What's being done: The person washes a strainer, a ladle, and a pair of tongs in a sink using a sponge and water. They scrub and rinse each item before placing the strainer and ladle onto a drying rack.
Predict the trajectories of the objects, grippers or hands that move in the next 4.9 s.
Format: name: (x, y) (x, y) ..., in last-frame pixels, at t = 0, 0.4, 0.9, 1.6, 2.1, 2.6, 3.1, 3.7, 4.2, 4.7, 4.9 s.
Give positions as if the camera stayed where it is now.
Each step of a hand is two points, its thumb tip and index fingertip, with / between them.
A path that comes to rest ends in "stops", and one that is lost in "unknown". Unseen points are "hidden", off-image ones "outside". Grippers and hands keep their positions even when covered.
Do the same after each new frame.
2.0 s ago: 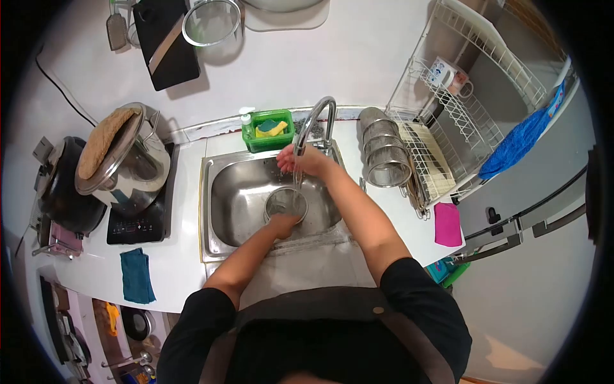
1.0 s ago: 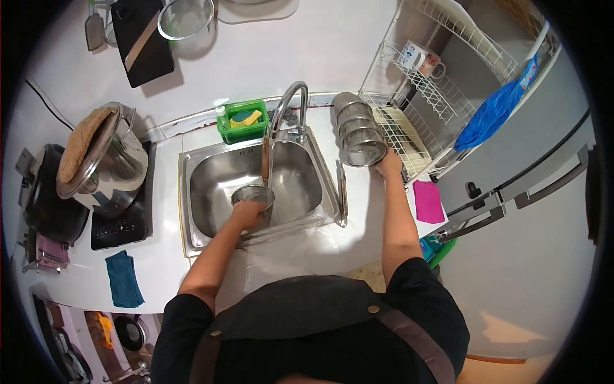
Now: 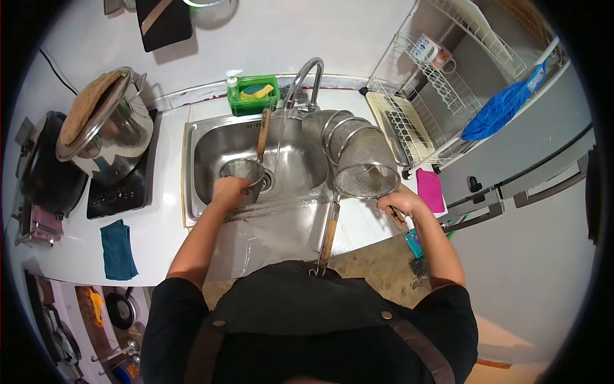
mesh strainer with light wooden handle: (242, 178) (215, 175) (213, 162) (265, 163) (255, 167) (224, 184) (226, 185) (226, 184) (231, 183) (272, 168) (284, 153)
stack of nested mesh strainers: (353, 154) (284, 168) (279, 177) stops
left hand: (244, 189)/(247, 186) (216, 197)/(224, 188) (219, 187)/(223, 180) (270, 182)/(273, 179) (282, 185)/(285, 183) (285, 150)/(280, 152) (273, 147)/(272, 144) (269, 149)/(264, 147) (274, 141)/(268, 143) (264, 82)/(266, 90) (241, 96)/(251, 102)
right hand: (381, 200)/(372, 185) (335, 185)/(334, 183) (294, 127)/(288, 121) (289, 118)/(301, 124) (271, 102)/(281, 101) (281, 120)/(282, 126) (266, 124)/(262, 123) (267, 121)/(262, 120) (272, 110)/(268, 108) (273, 112)/(262, 126) (258, 125)/(277, 130)

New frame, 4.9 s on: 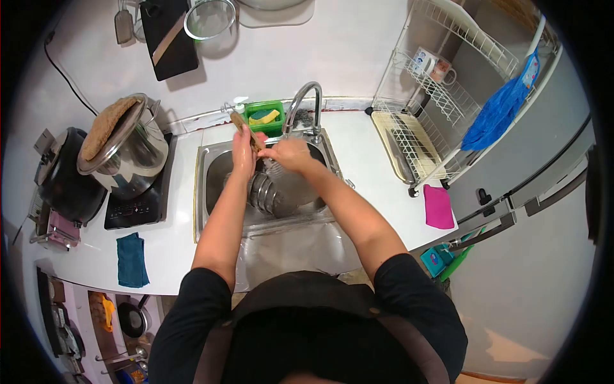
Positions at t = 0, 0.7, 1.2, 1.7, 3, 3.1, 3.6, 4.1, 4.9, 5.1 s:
mesh strainer with light wooden handle: (286, 175) (293, 173) (289, 166) (282, 164) (291, 158) (286, 160) (276, 155) (264, 144) (282, 168) (270, 170)
left hand: (243, 123)/(254, 127) (271, 148)/(289, 146) (272, 151)/(285, 147) (254, 152)/(268, 152) (268, 139)/(287, 143) (270, 142)/(282, 145) (247, 146)/(260, 145) (236, 146)/(249, 142) (266, 147)/(266, 151) (249, 144)/(255, 148)
right hand: (260, 149)/(280, 153) (269, 146)/(268, 142) (285, 148)/(285, 144) (265, 160)/(263, 153) (305, 130)/(298, 135) (297, 131)/(300, 131) (258, 146)/(262, 137) (284, 142)/(286, 140) (277, 142)/(270, 139) (273, 140)/(268, 139)

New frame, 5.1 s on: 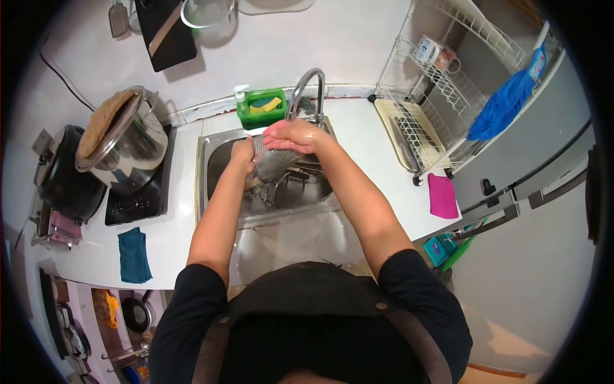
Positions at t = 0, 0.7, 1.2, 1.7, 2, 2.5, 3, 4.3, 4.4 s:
mesh strainer with light wooden handle: (272, 158) (307, 149) (212, 137) (203, 192) (232, 193) (307, 88) (391, 49) stops
stack of nested mesh strainers: (280, 190) (280, 190) (280, 190) (280, 190) (280, 190) (280, 190) (280, 190) (259, 172) (259, 171)
left hand: (250, 132)/(257, 137) (291, 125)/(295, 124) (181, 132)/(188, 130) (212, 174)/(211, 166) (220, 184)/(204, 195) (245, 189)/(225, 167) (260, 194)/(254, 179) (289, 177)/(291, 164) (287, 178)/(290, 166)
right hand: (276, 128)/(271, 127) (298, 113)/(291, 112) (303, 143)/(296, 131) (269, 136)/(258, 156) (229, 131)/(230, 133) (356, 27)/(358, 21) (415, 9)/(420, 7) (303, 162)/(309, 162) (298, 134)/(301, 136)

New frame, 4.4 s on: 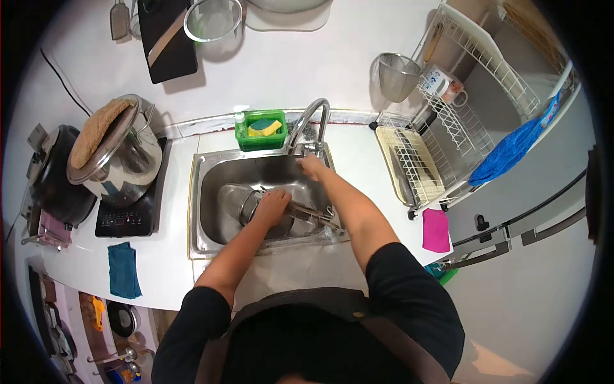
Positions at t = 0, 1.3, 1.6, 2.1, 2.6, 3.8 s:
stack of nested mesh strainers: (256, 207) (260, 221) (256, 221) (259, 223) (285, 210) (284, 234)
left hand: (282, 206)/(286, 194) (240, 198)/(230, 192) (260, 207)/(261, 191) (250, 225)/(241, 195) (256, 219)/(243, 184) (264, 176)/(268, 176)
right hand: (296, 160)/(299, 161) (263, 166)/(258, 167) (290, 209)/(298, 204) (295, 225)/(283, 193) (326, 199)/(330, 190) (262, 169)/(255, 171)

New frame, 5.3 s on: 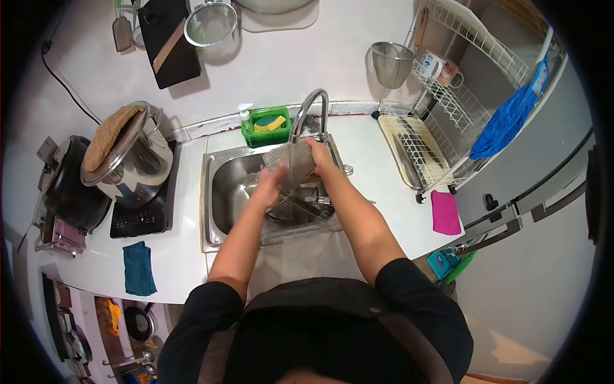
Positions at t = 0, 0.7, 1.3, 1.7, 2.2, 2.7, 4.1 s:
mesh strainer with dark wooden handle: (291, 162) (294, 174) (280, 159) (247, 159) (273, 152) (247, 172) (275, 202)
left hand: (272, 156)/(285, 157) (261, 162)/(273, 165) (260, 168)/(271, 164) (238, 167)/(249, 159) (244, 157)/(270, 161) (218, 168)/(233, 168) (288, 189)/(273, 183)
right hand: (309, 134)/(300, 141) (274, 169)/(274, 162) (265, 152)/(277, 136) (280, 172)/(280, 149) (308, 175)/(305, 166) (285, 175)/(284, 174) (308, 143)/(304, 140)

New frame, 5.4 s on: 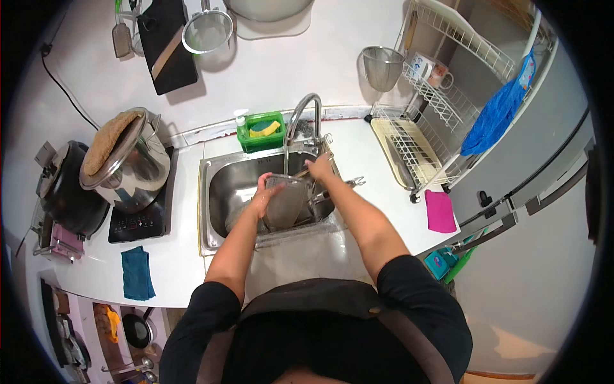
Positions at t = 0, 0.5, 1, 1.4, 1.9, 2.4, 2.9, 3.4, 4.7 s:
stack of nested mesh strainers: (299, 211) (270, 210) (275, 205) (277, 202) (267, 205) (277, 210) (279, 197) stops
mesh strainer with dark wooden handle: (285, 201) (313, 179) (379, 26) (386, 60) stops
mesh strainer with wooden handle: hidden hidden hidden hidden hidden hidden (214, 204) (235, 201) (261, 211)
left hand: (284, 182)/(273, 174) (282, 213)/(267, 181) (272, 214)/(258, 187) (268, 215)/(256, 192) (296, 218)/(290, 193) (257, 232)/(252, 216) (239, 194)/(225, 187) (257, 181)/(238, 181) (260, 198)/(257, 191)
right hand: (309, 158)/(318, 160) (335, 128)/(340, 124) outside (397, 28)/(400, 27) (305, 167)/(310, 170) (261, 179)/(258, 184) (269, 165)/(266, 166) (273, 154)/(277, 152) (276, 154)/(274, 156)

